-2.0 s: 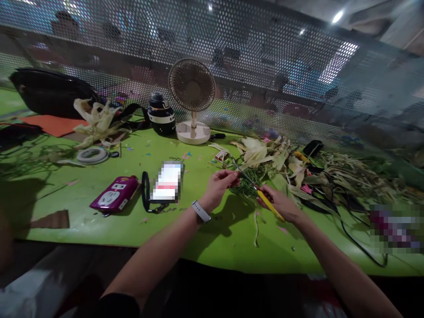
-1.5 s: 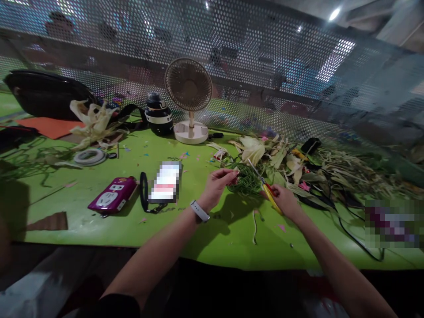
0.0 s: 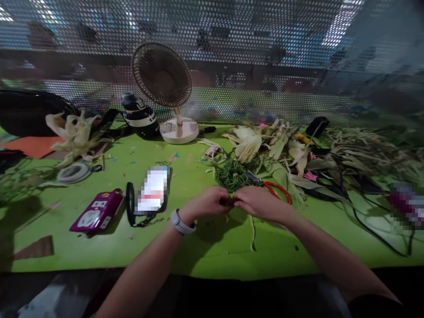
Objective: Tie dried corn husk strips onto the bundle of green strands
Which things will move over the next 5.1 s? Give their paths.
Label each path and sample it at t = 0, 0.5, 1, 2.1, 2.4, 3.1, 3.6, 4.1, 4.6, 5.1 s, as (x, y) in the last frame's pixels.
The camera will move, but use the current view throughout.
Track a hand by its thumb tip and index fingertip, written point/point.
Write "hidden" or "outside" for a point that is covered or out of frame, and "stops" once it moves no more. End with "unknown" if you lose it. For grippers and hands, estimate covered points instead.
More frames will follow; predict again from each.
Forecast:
short thin green strand: (233, 199) (232, 203) (232, 205) (235, 192) (235, 192) (234, 198) (237, 195) (239, 192) stops
left hand: (233, 208)/(230, 211) (230, 210)/(229, 215) (228, 212)/(228, 217) (235, 197)/(236, 194) (234, 195)/(236, 193) (236, 197)/(233, 188) (239, 192)/(235, 198) (238, 191)/(234, 199) (239, 187)/(234, 197) (239, 186)/(234, 199)
right hand: (235, 204)/(238, 205) (236, 210)/(237, 211) (236, 213)/(237, 214) (237, 194)/(235, 196) (237, 196)/(236, 198) (238, 202)/(236, 203) (239, 196)/(235, 199) (240, 195)/(238, 199) stops

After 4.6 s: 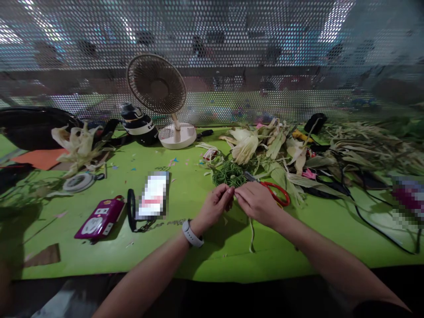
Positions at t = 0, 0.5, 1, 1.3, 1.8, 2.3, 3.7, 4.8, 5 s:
small bunch of pale corn husk strips: hidden hidden hidden hidden hidden (228, 154) (230, 181) (231, 182) (232, 185)
short thin green strand: (234, 192) (234, 192) (235, 191) (235, 192) (233, 197) (215, 175) (226, 185) hidden hidden
left hand: (235, 189)/(231, 199) (236, 188)/(231, 201) (236, 189)/(232, 198) (234, 188)/(233, 195) (234, 193)/(234, 199) (215, 174)/(218, 175) (229, 185)/(231, 184) (231, 188)/(232, 188) (231, 190)/(234, 191)
right hand: (237, 195)/(236, 196) (238, 198)/(236, 198) (238, 192)/(234, 189) (236, 193)/(231, 192) (218, 169)/(219, 162) (238, 156)/(240, 152) (237, 183)/(230, 179) (232, 186)/(233, 185) (231, 187)/(235, 187)

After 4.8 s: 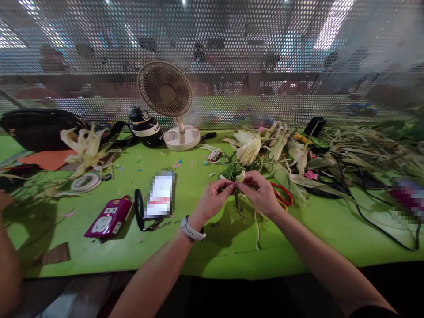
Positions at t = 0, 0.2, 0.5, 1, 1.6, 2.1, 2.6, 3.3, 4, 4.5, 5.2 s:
left hand: (237, 187)/(238, 187) (238, 189)/(240, 191) (239, 189)/(239, 190) (229, 180)/(231, 177) (230, 182)/(231, 177) (236, 186)/(238, 185) (233, 184)/(234, 183) (233, 183)/(235, 183) (238, 186)/(238, 187) (236, 188)/(238, 189) (237, 190)/(237, 183)
right hand: (238, 185)/(240, 184) (238, 186)/(241, 186) (239, 186)/(242, 186) (230, 195)/(232, 188) (240, 184)/(238, 180) (244, 185)/(242, 184) (242, 181)/(241, 180) (235, 195)/(230, 196) (241, 185)/(233, 181) (244, 186)/(236, 184) (244, 183)/(240, 184)

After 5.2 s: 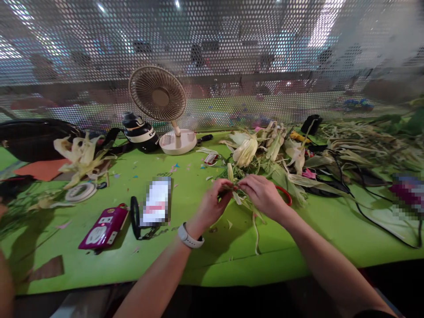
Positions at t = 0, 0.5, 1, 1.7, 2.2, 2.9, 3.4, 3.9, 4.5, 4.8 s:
small bunch of pale corn husk strips: (234, 185) (238, 188) (243, 190) (242, 188) (240, 189) (240, 190) (240, 193) (240, 193) (239, 189) (234, 187)
left hand: (234, 193)/(233, 186) (237, 198)/(236, 193) (238, 196)/(236, 191) (239, 201)/(245, 194) (242, 200)/(244, 197) (241, 202)/(235, 180) (238, 200)/(242, 196) (239, 196)/(246, 205) (237, 194)/(238, 195) (234, 192)/(236, 190)

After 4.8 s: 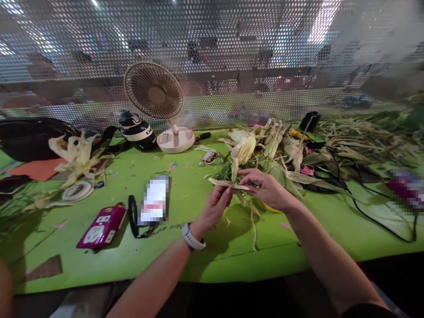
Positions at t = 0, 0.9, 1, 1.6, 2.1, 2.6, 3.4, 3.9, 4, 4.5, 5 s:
small bunch of pale corn husk strips: (233, 185) (238, 190) (238, 191) (239, 192) (234, 190) (236, 188) stops
left hand: (232, 189)/(234, 188) (238, 197)/(238, 194) (239, 197)/(239, 194) (240, 199)/(240, 199) (234, 189)/(232, 193) (235, 195)/(235, 195) (234, 193)/(236, 195) (234, 192)/(234, 189) (234, 191)/(232, 185) (234, 192)/(234, 189) (238, 195)/(233, 188)
right hand: (243, 189)/(239, 189) (242, 191)/(240, 196) (243, 191)/(241, 197) (241, 195)/(241, 201) (241, 193)/(240, 189) (239, 189)/(241, 190) (235, 191)/(240, 191) (235, 185)/(239, 189) stops

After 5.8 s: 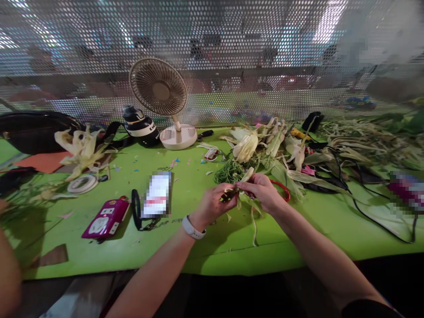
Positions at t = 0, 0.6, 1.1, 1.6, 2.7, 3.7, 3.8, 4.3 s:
scissors with red and yellow handles: (279, 188) (279, 188) (279, 188) (279, 188) (279, 188) (279, 188) (279, 188) (264, 185)
small bunch of pale corn husk strips: (239, 186) (241, 192) (242, 194) (242, 189) (205, 169) (226, 186) (232, 197) (210, 198)
left hand: (237, 197)/(238, 192) (236, 199)/(238, 195) (243, 204)/(238, 201) (242, 195)/(237, 195) (207, 171)/(203, 170) (225, 187)/(225, 185) (232, 196)/(231, 195) (210, 198)/(209, 197)
right hand: (235, 184)/(241, 189) (235, 196)/(239, 195) (236, 197)/(237, 198) (234, 191)/(237, 194) (244, 186)/(248, 185) (247, 188)/(248, 190) (241, 211)/(243, 213) (271, 195)/(272, 187)

